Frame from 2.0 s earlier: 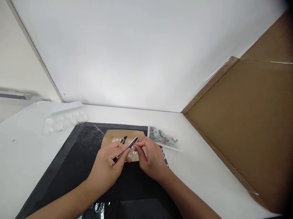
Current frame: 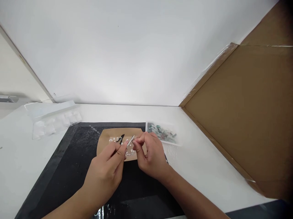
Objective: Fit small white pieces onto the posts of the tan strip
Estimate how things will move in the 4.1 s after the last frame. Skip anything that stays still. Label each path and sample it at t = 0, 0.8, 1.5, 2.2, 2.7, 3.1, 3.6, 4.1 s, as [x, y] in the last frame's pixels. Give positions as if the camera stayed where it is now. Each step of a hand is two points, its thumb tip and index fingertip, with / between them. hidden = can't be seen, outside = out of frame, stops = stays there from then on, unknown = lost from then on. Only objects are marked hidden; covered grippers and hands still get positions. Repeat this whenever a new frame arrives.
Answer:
black and white nail file: [129, 144] [122, 141] [120, 142] stops
left hand: [123, 153]/[133, 143] [120, 147]/[125, 138] [119, 145]/[124, 137] stops
right hand: [135, 143]/[137, 149] [160, 124]/[160, 123] [174, 121]/[171, 126] [167, 136]/[164, 129] [166, 131]/[164, 126] [167, 131]/[164, 123] [165, 128]/[163, 126] [167, 126]/[164, 125]

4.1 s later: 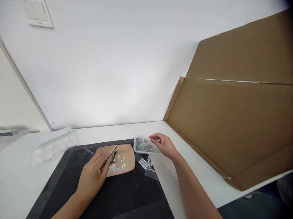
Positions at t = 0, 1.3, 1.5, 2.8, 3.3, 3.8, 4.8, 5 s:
black and white nail file: [109, 157] [115, 163] [116, 164] [114, 163] [115, 165] [113, 164] [114, 162] [114, 161]
left hand: [111, 158]/[114, 152] [117, 164]/[122, 156] [118, 165]/[123, 157] [116, 164]/[122, 155] [117, 165]/[122, 168] [115, 163]/[118, 176] [114, 163]/[120, 156] [114, 163]/[121, 156]
right hand: [151, 139]/[149, 138] [127, 154]/[129, 150] [123, 158]/[124, 157] [126, 156]/[123, 156] [125, 158]/[125, 163] [122, 159]/[123, 165] [150, 139]/[149, 139] [150, 139]/[151, 142]

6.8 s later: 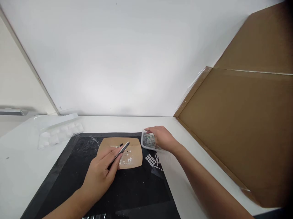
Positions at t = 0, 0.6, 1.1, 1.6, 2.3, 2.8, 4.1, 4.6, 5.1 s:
left hand: [119, 156]/[125, 148] [118, 157]/[124, 147] [118, 157]/[123, 147] [118, 156]/[123, 147] [119, 158]/[124, 149] [119, 158]/[124, 149] [119, 157]/[124, 149] [118, 159]/[126, 152] [119, 160]/[128, 154]
right hand: [154, 136]/[145, 132] [147, 138]/[144, 134] [150, 141]/[146, 137] [155, 133]/[154, 132] [157, 132]/[153, 129] [147, 137]/[148, 137] [155, 133]/[156, 135] [156, 133]/[152, 133] [161, 130]/[157, 130]

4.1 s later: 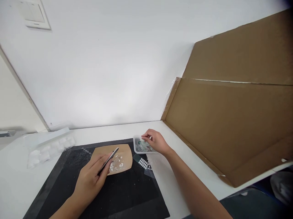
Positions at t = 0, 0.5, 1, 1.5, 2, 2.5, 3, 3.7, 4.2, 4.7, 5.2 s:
right hand: [143, 137]/[143, 139] [143, 137]/[140, 138] [148, 134]/[144, 135] [150, 135]/[148, 134] [144, 138]/[142, 138] [143, 141]/[142, 141] [143, 139]/[143, 140] [164, 125]/[163, 125] [179, 125]/[177, 129] [174, 124]/[175, 124] [160, 125]/[160, 128]

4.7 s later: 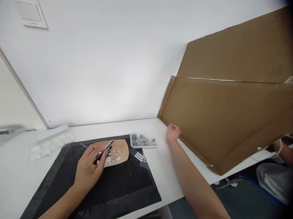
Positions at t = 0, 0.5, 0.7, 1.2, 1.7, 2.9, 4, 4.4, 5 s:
black and white nail file: [104, 151] [106, 153] [108, 154] [110, 156] [110, 155] [110, 154] [110, 155] [110, 154] [113, 154]
left hand: [106, 151]/[108, 148] [109, 153]/[111, 149] [110, 155]/[113, 150] [113, 156]/[114, 152] [113, 156]/[114, 151] [112, 156]/[117, 155] [112, 153]/[117, 155] [112, 152]/[117, 155] [115, 154]/[118, 149]
right hand: [169, 121]/[170, 121] [155, 121]/[155, 124] [135, 133]/[136, 136] [121, 147]/[122, 149] [120, 150]/[120, 150] [118, 148]/[121, 154] [117, 148]/[120, 154] [119, 145]/[121, 151] [122, 144]/[122, 146]

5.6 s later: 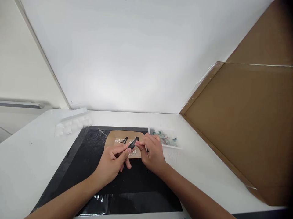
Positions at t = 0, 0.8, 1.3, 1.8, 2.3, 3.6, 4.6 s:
left hand: [133, 148]/[136, 148] [131, 148]/[134, 154] [131, 149]/[129, 164] [130, 148]/[131, 159] [130, 148]/[132, 159] [131, 149]/[135, 140] [130, 150]/[134, 151]

